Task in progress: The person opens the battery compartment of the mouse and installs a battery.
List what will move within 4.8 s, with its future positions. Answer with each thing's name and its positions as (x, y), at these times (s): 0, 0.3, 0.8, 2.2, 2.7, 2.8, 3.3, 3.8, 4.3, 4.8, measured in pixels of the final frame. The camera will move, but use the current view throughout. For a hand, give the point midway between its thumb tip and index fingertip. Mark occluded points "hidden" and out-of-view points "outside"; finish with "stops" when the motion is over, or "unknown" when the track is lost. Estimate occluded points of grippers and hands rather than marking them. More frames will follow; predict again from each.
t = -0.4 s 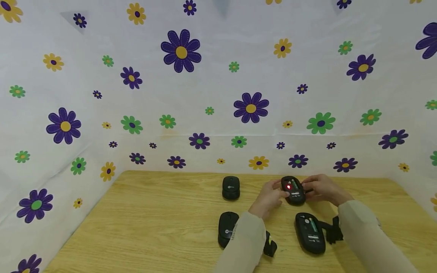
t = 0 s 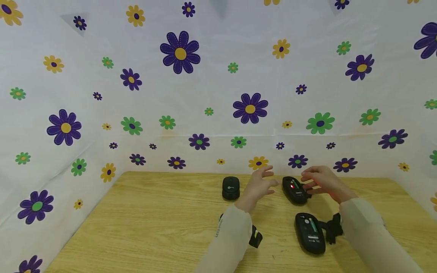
left hand: (275, 173) (266, 171) (255, 172) (225, 176) (221, 178) (221, 178) (219, 180) (222, 181) (227, 182) (227, 177)
right hand: (301, 174) (292, 172) (282, 172) (253, 178) (246, 181) (245, 181) (244, 181) (241, 180) (237, 181) (238, 176)

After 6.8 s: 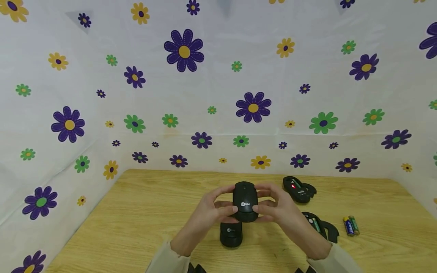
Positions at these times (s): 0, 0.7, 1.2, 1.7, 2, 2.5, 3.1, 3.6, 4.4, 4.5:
black wireless mouse: (245, 202) (249, 213) (250, 214) (251, 213) (251, 214) (249, 213) (248, 212) (249, 217) (254, 223) (254, 223)
black battery cover: hidden hidden hidden hidden hidden hidden (250, 197) (252, 199) (256, 204) (256, 205)
left hand: (238, 195) (242, 205) (243, 206) (241, 207) (243, 209) (243, 210) (245, 210) (245, 205) (249, 211) (249, 211)
right hand: (253, 194) (257, 204) (257, 206) (260, 204) (259, 207) (256, 208) (254, 212) (256, 201) stops

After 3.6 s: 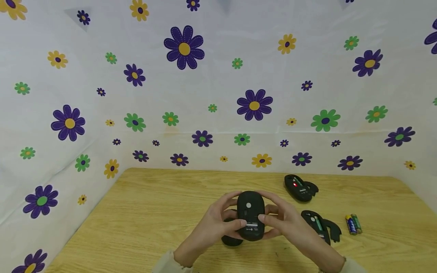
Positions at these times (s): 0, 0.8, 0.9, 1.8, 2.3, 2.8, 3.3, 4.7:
black battery cover: (253, 197) (258, 203) (257, 203) (256, 202) (251, 195) (253, 185) (255, 169) (258, 186)
right hand: (257, 199) (255, 200) (255, 201) (253, 201) (249, 195) (252, 185) (255, 168) (259, 182)

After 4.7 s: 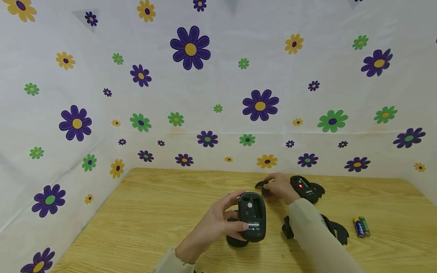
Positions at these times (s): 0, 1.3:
right hand: (264, 183) (293, 178)

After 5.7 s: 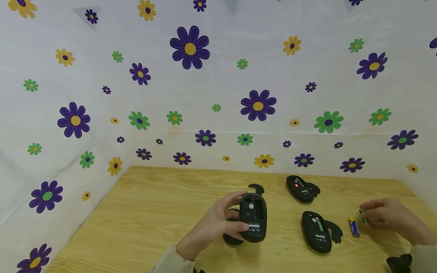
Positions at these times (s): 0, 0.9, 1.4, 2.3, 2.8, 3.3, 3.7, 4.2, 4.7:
black wireless mouse: (253, 218) (259, 221) (262, 219) (268, 221) (271, 223) (274, 224) (274, 223) (271, 222) (268, 224)
green AA battery: (364, 217) (343, 203) (329, 197) (303, 198) (288, 204) (283, 209) (281, 213) (277, 213) (274, 215)
left hand: (249, 205) (254, 208) (257, 207) (262, 209) (265, 209) (267, 210) (268, 209) (266, 209) (263, 210)
right hand: (358, 212) (337, 196) (323, 190) (300, 190) (285, 195) (282, 197) (280, 199) (275, 198) (267, 205)

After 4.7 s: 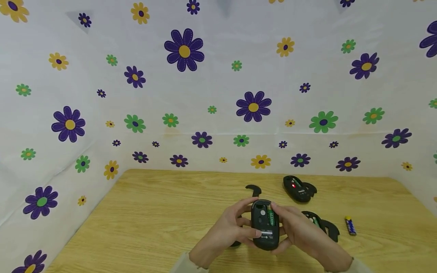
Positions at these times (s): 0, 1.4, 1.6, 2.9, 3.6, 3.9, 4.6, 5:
black wireless mouse: (265, 224) (265, 227) (265, 227) (249, 201) (239, 191) (237, 187) (234, 185) (233, 186)
green AA battery: (271, 215) (270, 219) (270, 219) (255, 194) (244, 185) (241, 181) (238, 180) (237, 182)
left hand: (260, 211) (259, 215) (260, 215) (242, 193) (233, 186) (230, 184) stops
right hand: (264, 206) (262, 211) (262, 212) (255, 190) (249, 186) (246, 185) (244, 185) (242, 185)

